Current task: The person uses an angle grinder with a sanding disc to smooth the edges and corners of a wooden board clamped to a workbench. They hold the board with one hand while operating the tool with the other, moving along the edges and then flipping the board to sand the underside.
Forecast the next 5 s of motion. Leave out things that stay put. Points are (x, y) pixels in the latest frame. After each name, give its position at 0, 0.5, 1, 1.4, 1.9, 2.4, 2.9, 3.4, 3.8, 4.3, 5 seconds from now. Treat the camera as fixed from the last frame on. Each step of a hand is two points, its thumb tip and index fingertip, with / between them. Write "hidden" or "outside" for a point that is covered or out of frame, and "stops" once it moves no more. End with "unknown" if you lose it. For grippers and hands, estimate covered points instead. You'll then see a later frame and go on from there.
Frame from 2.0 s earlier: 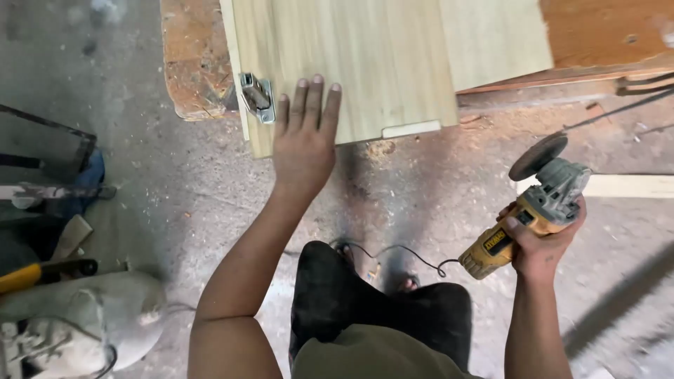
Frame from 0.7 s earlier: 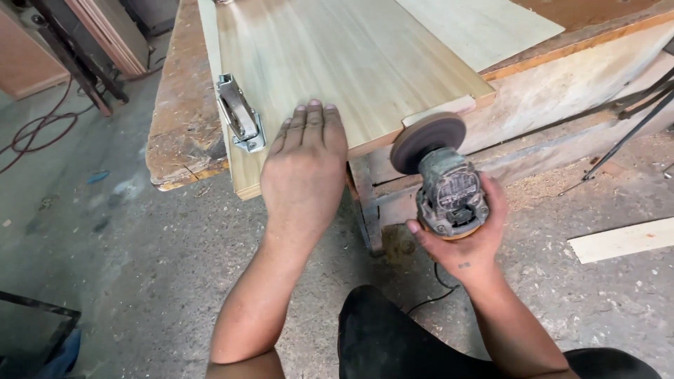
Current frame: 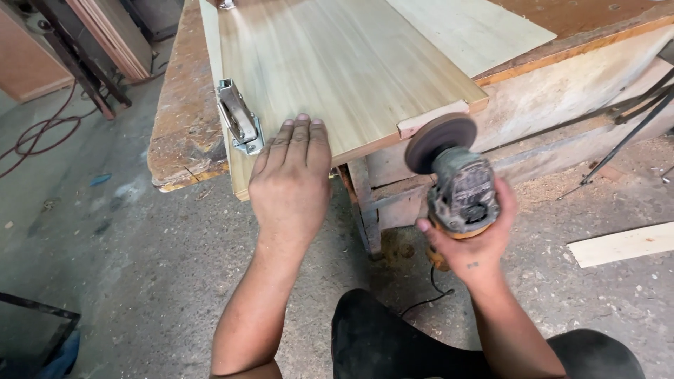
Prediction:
yellow angle grinder with sanding disc: (459, 195) (470, 191) (481, 185) (460, 192) (454, 192) (456, 191) (456, 193) (469, 190) (450, 195) (441, 195) (467, 188)
right hand: (413, 220)/(495, 175) (420, 214)/(506, 170) (436, 212)/(521, 167) (413, 222)/(497, 172) (423, 228)/(488, 177) (423, 228)/(488, 179) (423, 229)/(490, 179) (434, 225)/(504, 180) (418, 234)/(481, 181) (411, 236)/(473, 184) (434, 218)/(505, 175)

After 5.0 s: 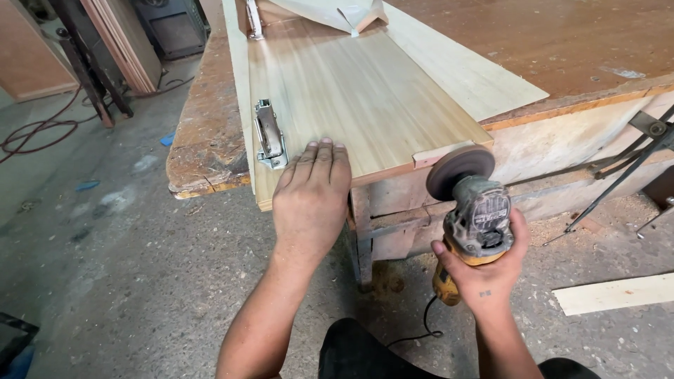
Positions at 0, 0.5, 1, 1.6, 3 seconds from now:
yellow angle grinder with sanding disc: (474, 221) (482, 222) (487, 218) (479, 221) (484, 219)
right hand: (441, 247)/(511, 212) (444, 246)/(525, 208) (444, 239)/(530, 201) (430, 238)/(514, 202) (444, 242)/(524, 207)

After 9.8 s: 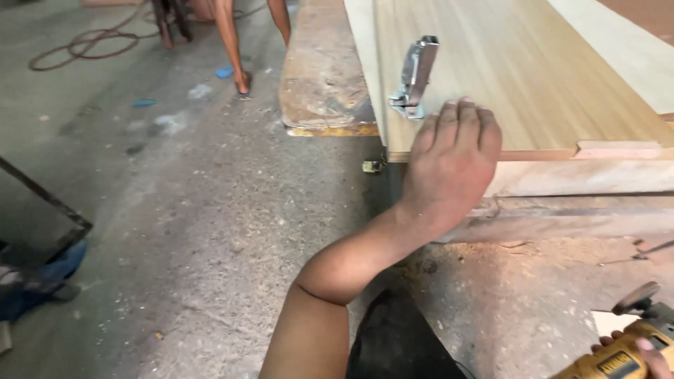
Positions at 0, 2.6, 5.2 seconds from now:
wooden board with metal hinges: (500, 65) (525, 67) (527, 69)
left hand: (484, 124)/(484, 112) (502, 134)/(508, 124) (501, 125)/(502, 124)

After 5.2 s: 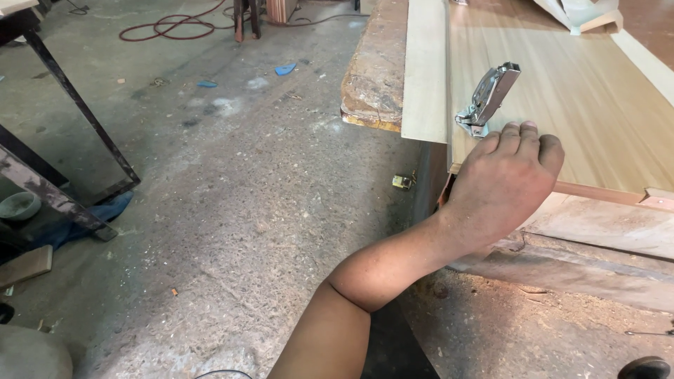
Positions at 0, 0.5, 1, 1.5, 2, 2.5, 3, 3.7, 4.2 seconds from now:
yellow angle grinder with sanding disc: hidden hidden hidden outside outside outside (630, 301) (647, 294) (635, 292)
left hand: (536, 145)/(537, 144) (541, 158)/(541, 156) (534, 150)/(541, 145) outside/(577, 356) outside (590, 351)/(596, 314) (551, 174)/(560, 159) (545, 168)/(558, 158) (545, 169)/(557, 157)

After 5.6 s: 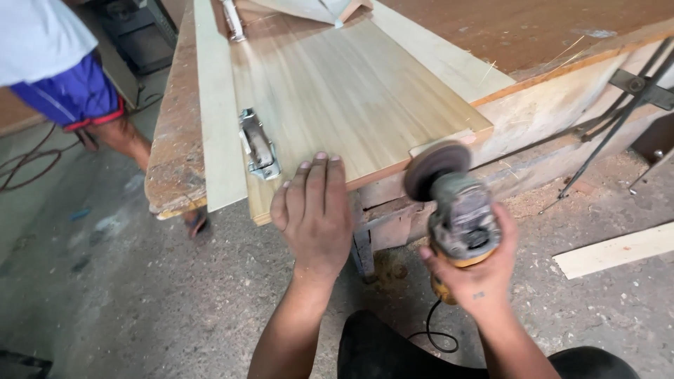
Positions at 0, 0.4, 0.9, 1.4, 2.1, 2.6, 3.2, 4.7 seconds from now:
yellow angle grinder with sanding disc: (458, 218) (465, 221) (464, 219) (458, 219) (477, 218) (459, 223) (474, 215) (475, 214)
right hand: (429, 255)/(495, 206) (426, 250)/(501, 204) (433, 253)/(501, 204) (431, 252)/(496, 204) (440, 249)/(516, 201) (430, 258)/(497, 203) (440, 247)/(508, 201) (442, 249)/(509, 204)

